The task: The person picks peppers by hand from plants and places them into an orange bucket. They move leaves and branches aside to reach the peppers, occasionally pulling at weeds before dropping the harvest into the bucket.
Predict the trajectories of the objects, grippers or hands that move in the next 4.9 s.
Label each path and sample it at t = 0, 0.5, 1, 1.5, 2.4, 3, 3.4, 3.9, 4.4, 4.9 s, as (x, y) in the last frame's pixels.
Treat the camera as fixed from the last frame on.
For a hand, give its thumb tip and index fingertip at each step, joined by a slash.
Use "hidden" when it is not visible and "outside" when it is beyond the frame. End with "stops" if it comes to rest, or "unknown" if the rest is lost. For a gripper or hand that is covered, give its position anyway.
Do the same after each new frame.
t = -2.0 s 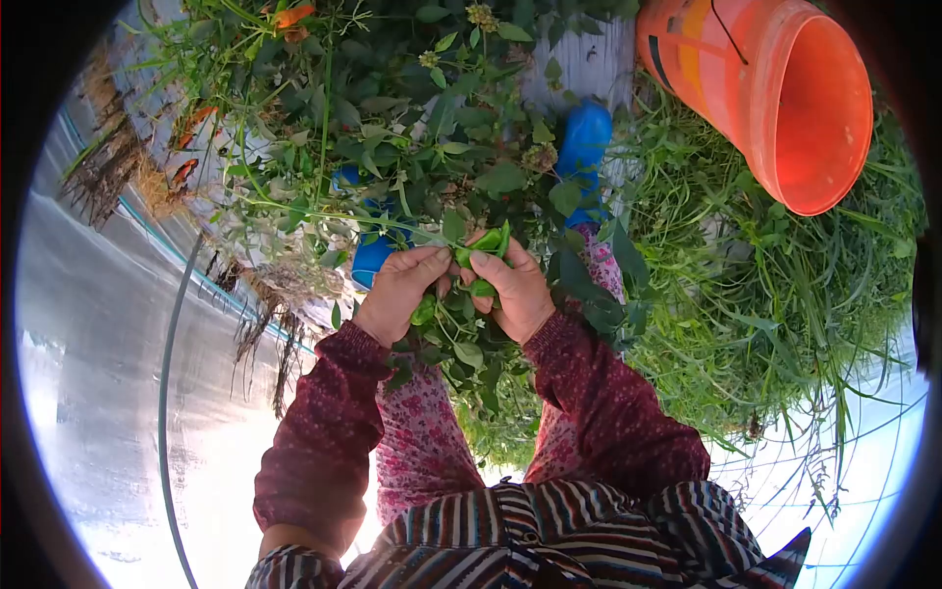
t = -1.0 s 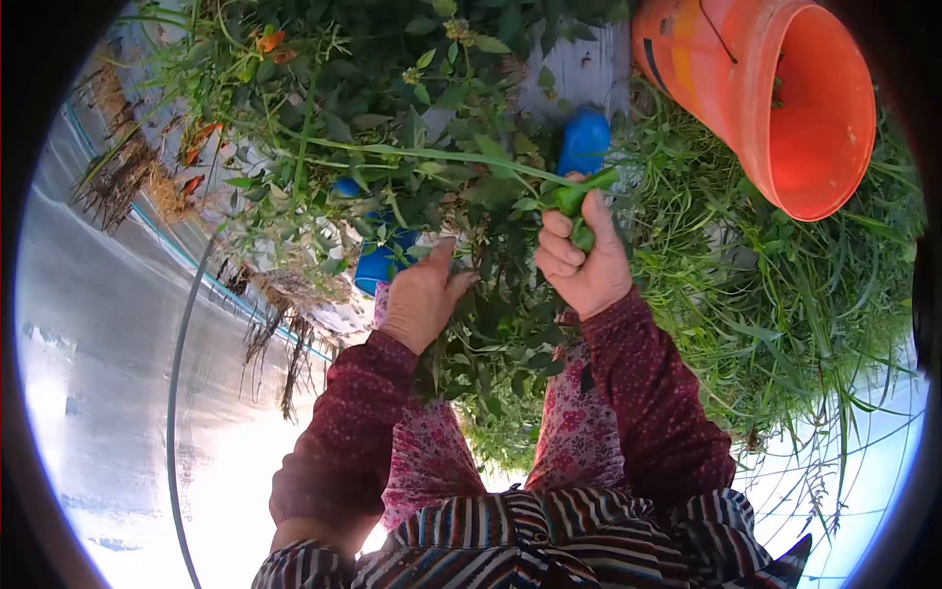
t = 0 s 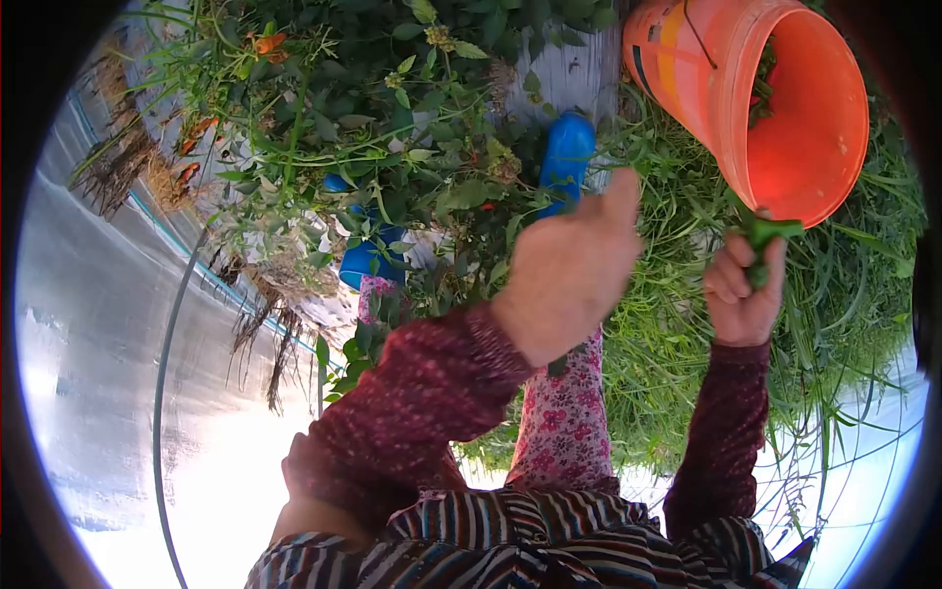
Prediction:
left hand: (636, 247)/(624, 184) (591, 178)/(599, 176) (410, 224)/(412, 217) (418, 203)/(409, 200) (410, 219)/(397, 210) (359, 196)/(357, 186) (371, 200)/(361, 190) (381, 259)/(369, 240) (299, 183)/(300, 183) (298, 262)/(307, 257)
right hand: (779, 240)/(761, 214) (826, 209)/(808, 175) (425, 268)/(419, 250) (389, 269)/(386, 247) (387, 271)/(378, 252) (371, 267)/(370, 245) (365, 267)/(363, 245) (366, 267)/(360, 243) (361, 267)/(357, 244) (350, 265)/(347, 251)

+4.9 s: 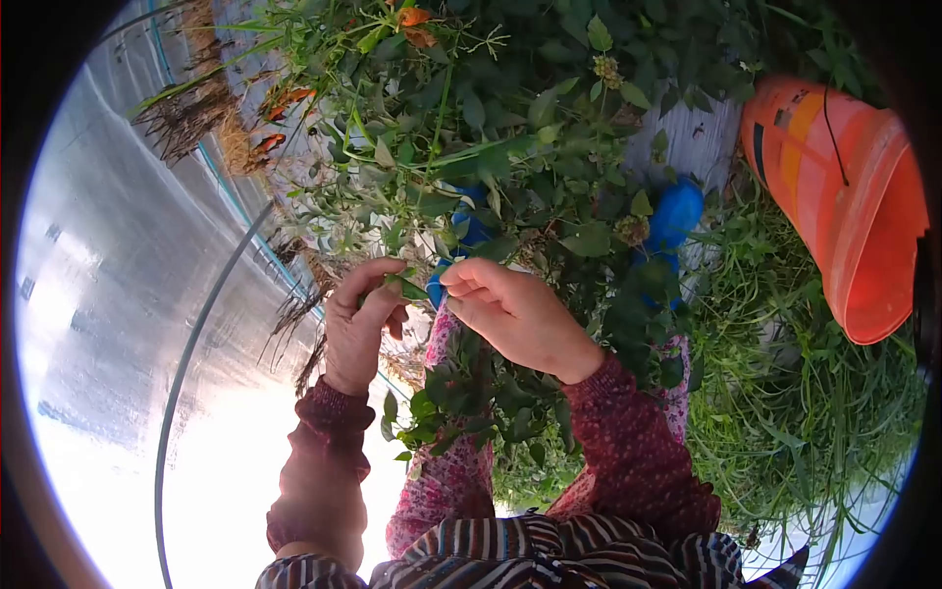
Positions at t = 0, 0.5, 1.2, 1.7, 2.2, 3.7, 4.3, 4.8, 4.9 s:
handful of green peppers: (408, 287) (525, 275) (538, 275) hidden hidden (458, 282) (470, 290) stops
left hand: (392, 282)/(402, 279) (499, 308)/(493, 262) (412, 255)/(417, 246) (383, 249)/(379, 245) (372, 262)/(370, 254) (394, 222)/(389, 210) (465, 124)/(452, 118) (438, 180)/(423, 150) (414, 190)/(412, 164)
right hand: (457, 303)/(452, 284) (531, 227)/(508, 224) (522, 231)/(515, 212) (478, 230)/(476, 229) (430, 198)/(429, 188) (435, 288)/(442, 276) (447, 295)/(452, 278) stops

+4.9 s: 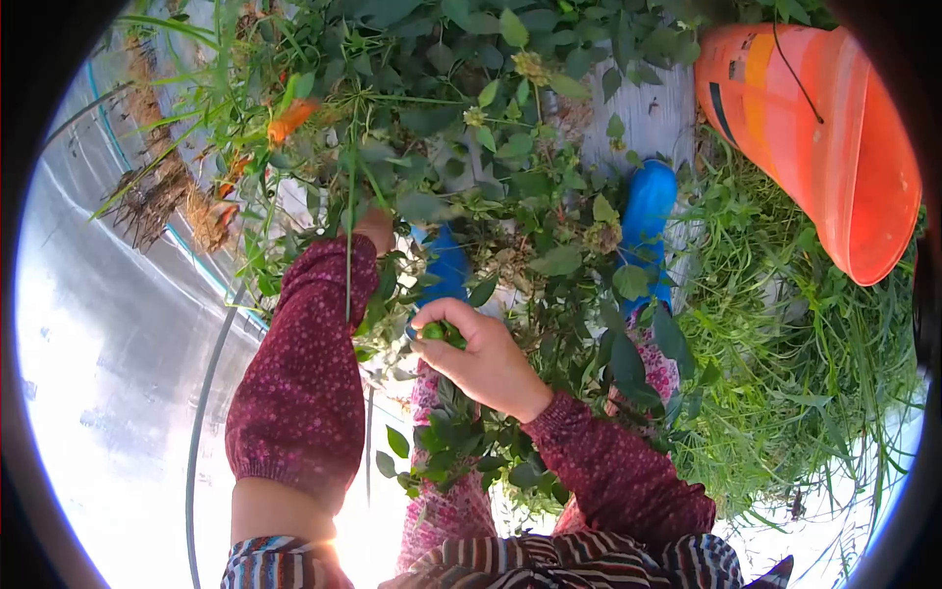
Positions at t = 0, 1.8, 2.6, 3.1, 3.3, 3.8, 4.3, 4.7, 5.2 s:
handful of green peppers: (442, 334) (888, 223) hidden hidden hidden hidden hidden hidden hidden
handful of green peppers: hidden hidden hidden hidden hidden hidden (604, 346) (545, 339) (469, 329)
leafy pepper plant: (456, 439) (423, 361) (407, 359) (416, 362) (426, 365) (420, 357) stops
left hand: (379, 235)/(372, 209) (370, 338)/(383, 326) (373, 324)/(387, 308) (389, 323)/(401, 302) (385, 325)/(396, 300) (386, 321)/(393, 302) (381, 327)/(389, 304) (389, 324)/(399, 301) (395, 324)/(402, 297)
right hand: (421, 346)/(423, 328) (889, 204)/(887, 146) (441, 353)/(444, 325) (458, 377)/(452, 361) (525, 355)/(512, 344) (478, 362)/(509, 341) (603, 315)/(595, 310) (428, 307)/(438, 311) (443, 324)/(455, 314)

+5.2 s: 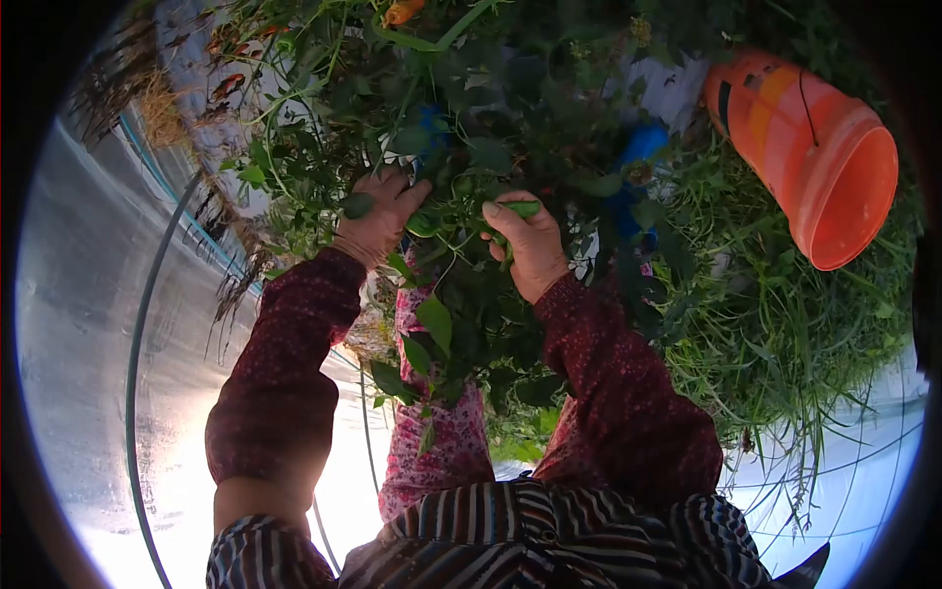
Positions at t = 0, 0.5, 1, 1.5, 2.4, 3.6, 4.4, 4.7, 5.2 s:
handful of green peppers: (512, 221) (515, 209) (518, 199) (531, 202) (559, 229) hidden (588, 163) (618, 165) (679, 202)
leafy pepper plant: (446, 247) (448, 246) (451, 248) (458, 247) (463, 241) (462, 247) (488, 229) (546, 307) (546, 307)
left hand: (408, 214)/(425, 186) (399, 211)/(425, 182) (403, 212)/(425, 179) (408, 209)/(432, 179) (409, 209)/(435, 178) (420, 213)/(440, 190) (435, 211)/(457, 170) (580, 199)/(568, 125) (630, 205)/(618, 209)
right hand: (488, 211)/(494, 206) (463, 177)/(479, 180) (492, 185)/(491, 180) (509, 192)/(513, 187) (561, 209)/(547, 193) (435, 179)/(455, 186) (612, 129)/(598, 134) (633, 143)/(625, 134) (716, 183)/(699, 164)

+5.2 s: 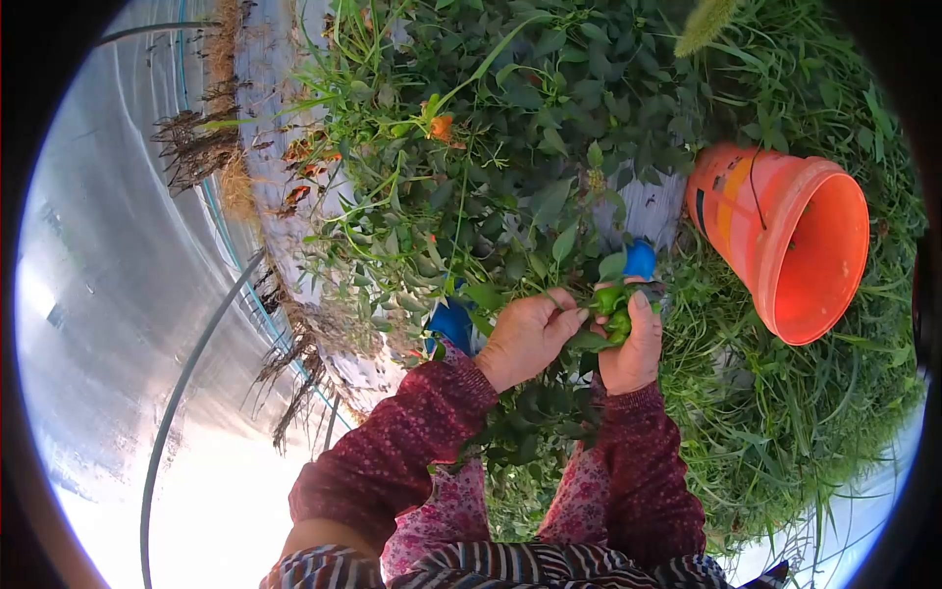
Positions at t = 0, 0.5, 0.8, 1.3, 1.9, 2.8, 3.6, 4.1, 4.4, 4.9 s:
handful of green peppers: (612, 312) (640, 335) (740, 366) (810, 236) hidden hidden hidden hidden hidden hidden
small leafy sprig: (584, 317) (539, 325) (585, 314) hidden hidden hidden hidden hidden hidden hidden
left hand: (580, 318)/(574, 322) (598, 325)/(598, 332) (570, 311)/(572, 309) (540, 187)/(549, 177) (493, 240)/(495, 225) (442, 275)/(443, 262) (340, 122)/(334, 113) (379, 171)/(385, 147) (370, 152)/(367, 150) (358, 192)/(338, 187)
right hand: (638, 293)/(631, 281) (669, 309)/(646, 302) (774, 354)/(761, 331) (851, 278)/(849, 266) (571, 291)/(563, 278) (484, 239)/(475, 233) (482, 217)/(470, 211) (486, 216)/(474, 211) (484, 214)/(471, 208) (488, 206)/(472, 200)

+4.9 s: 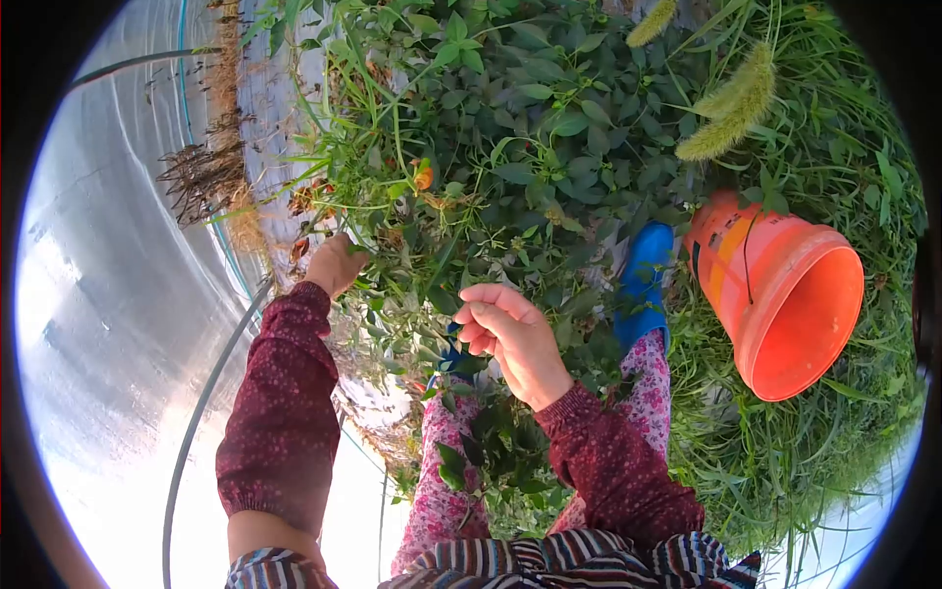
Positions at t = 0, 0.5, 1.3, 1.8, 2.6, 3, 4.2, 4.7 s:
small green pepper: hidden (378, 286) (583, 289) (606, 280) (590, 273) (650, 306) hidden hidden
leafy pepper plant: hidden (546, 131) (546, 131) (609, 126) (595, 153) (408, 26) (436, 152) (445, 146)
left hand: (363, 255)/(344, 248) (394, 294)/(395, 272) (608, 224)/(620, 201) (606, 151)/(622, 117) (607, 136)/(605, 129) (448, 29)/(459, 21) (463, 114)/(483, 111) (479, 104)/(510, 102)
right hand: (479, 306)/(466, 297) (489, 299)/(475, 289) (590, 273)/(582, 261) (595, 273)/(587, 259) (596, 271)/(588, 253) (660, 309)/(653, 283) (508, 173)/(540, 146) (544, 221)/(540, 227)

